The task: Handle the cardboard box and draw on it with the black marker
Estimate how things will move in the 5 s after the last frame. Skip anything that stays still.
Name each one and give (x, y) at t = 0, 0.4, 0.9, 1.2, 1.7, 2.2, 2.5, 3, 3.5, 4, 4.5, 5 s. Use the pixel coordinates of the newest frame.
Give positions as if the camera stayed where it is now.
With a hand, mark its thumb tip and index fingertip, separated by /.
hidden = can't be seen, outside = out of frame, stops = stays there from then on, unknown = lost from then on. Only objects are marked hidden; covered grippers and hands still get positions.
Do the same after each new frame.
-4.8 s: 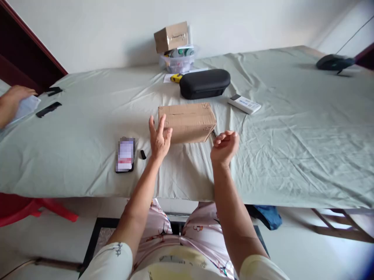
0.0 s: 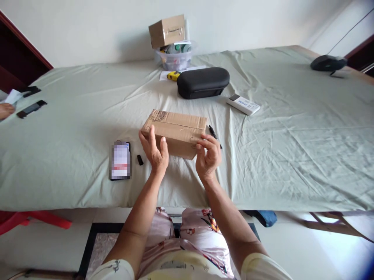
brown cardboard box with scribbles: (175, 133) (176, 125) (179, 126) (181, 126) (176, 123) (173, 122) (174, 120) (178, 123) (176, 123) (173, 122) (178, 121) (184, 120)
left hand: (163, 138)/(151, 127) (180, 149)/(175, 133) (180, 149)/(177, 136) (177, 148)/(176, 135) (167, 142)/(166, 130) (161, 141)/(159, 130) (155, 139)/(151, 130) (165, 140)/(159, 134) (160, 136)/(158, 133) (150, 135)/(156, 137) (149, 137)/(157, 135) (171, 145)/(158, 130)
right hand: (199, 144)/(197, 142) (185, 151)/(180, 145) (191, 144)/(189, 142) (203, 137)/(205, 133) (195, 142)/(195, 141) (191, 148)/(192, 148) (195, 141)/(198, 141) (197, 141)/(195, 142) (192, 147)/(192, 144) (194, 142)/(193, 140) (196, 143)/(194, 140) (192, 145)/(189, 143)

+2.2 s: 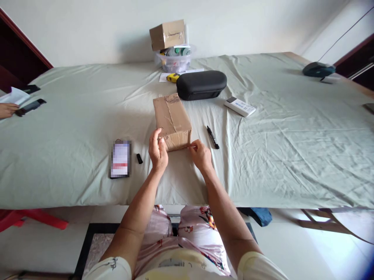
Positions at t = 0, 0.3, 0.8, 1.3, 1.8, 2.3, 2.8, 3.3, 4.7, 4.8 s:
brown cardboard box with scribbles: (172, 122) (173, 119) (177, 123) (175, 123) (173, 121) (178, 121) (183, 120) (185, 120) (189, 133) (186, 131)
left hand: (160, 139)/(159, 129) (154, 137)/(151, 130) (164, 139)/(158, 133) (160, 135)/(157, 133) (149, 134)/(156, 136) (149, 136)/(157, 134) (170, 144)/(158, 129) (185, 147)/(164, 128) (165, 143)/(158, 123) (161, 138)/(157, 123)
right hand: (189, 147)/(191, 147) (194, 140)/(196, 141) (196, 140)/(194, 141) (190, 147)/(191, 144) (193, 141)/(192, 139) (194, 142)/(192, 139) (190, 144)/(188, 142) (185, 147)/(183, 145) (221, 134)/(221, 130) (218, 133)/(217, 131)

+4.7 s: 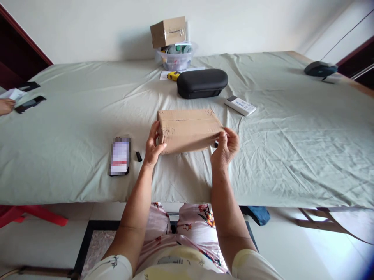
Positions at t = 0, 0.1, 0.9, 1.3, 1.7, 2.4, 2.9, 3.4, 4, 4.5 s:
brown cardboard box with scribbles: (189, 131) (186, 129) (178, 122) stops
left hand: (165, 141)/(158, 121) (161, 136)/(157, 120) (157, 141)/(156, 138) (172, 139)/(149, 129) (173, 138)/(147, 129) (153, 135)/(150, 128) (151, 141)/(154, 135) (156, 141)/(155, 137) (175, 141)/(151, 131) (160, 134)/(149, 125)
right hand: (221, 132)/(221, 128) (219, 132)/(217, 130) (198, 142)/(197, 142) (186, 139)/(205, 129) (186, 140)/(204, 127) (206, 134)/(205, 131) (203, 136)/(201, 134) (197, 144)/(195, 143) (186, 142)/(201, 133) (203, 136)/(203, 130)

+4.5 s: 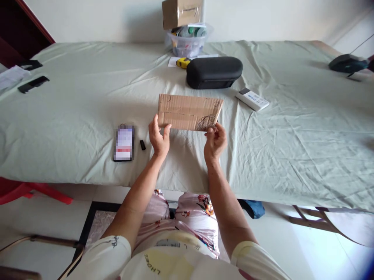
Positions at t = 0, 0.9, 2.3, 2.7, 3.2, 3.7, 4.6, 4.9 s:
brown cardboard box with scribbles: (189, 113) (189, 111) (186, 104) (188, 113) (176, 117) (182, 113) stops
left hand: (167, 123)/(156, 114) (159, 122)/(159, 123) (168, 123)/(155, 112) (158, 122)/(155, 114) (164, 123)/(155, 111) (187, 136)/(178, 121) (164, 125)/(169, 119) (166, 126)/(169, 119)
right hand: (211, 128)/(212, 122) (209, 130)/(207, 130) (211, 128)/(207, 124) (217, 129)/(212, 130) (189, 136)/(191, 140) (187, 131)/(195, 125) (187, 132)/(193, 122) (190, 128)/(193, 123)

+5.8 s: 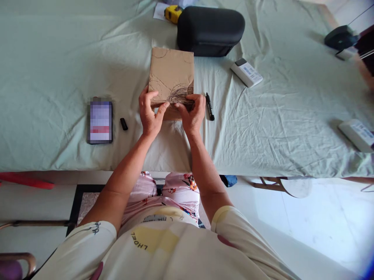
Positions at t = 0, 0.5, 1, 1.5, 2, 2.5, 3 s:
black marker: (210, 107) (210, 107) (210, 107) (203, 105) (206, 114) (191, 118) (202, 114)
left hand: (167, 104)/(156, 94) (171, 103)/(155, 92) (166, 105)/(155, 92) (163, 103)/(153, 92) (162, 102)/(153, 90) (162, 102)/(153, 90) (161, 102)/(151, 87)
right hand: (177, 102)/(183, 98) (181, 101)/(181, 99) (212, 101)/(210, 92) (204, 113)/(200, 107) (209, 112)/(209, 101) (188, 114)/(185, 114) (198, 114)/(193, 114)

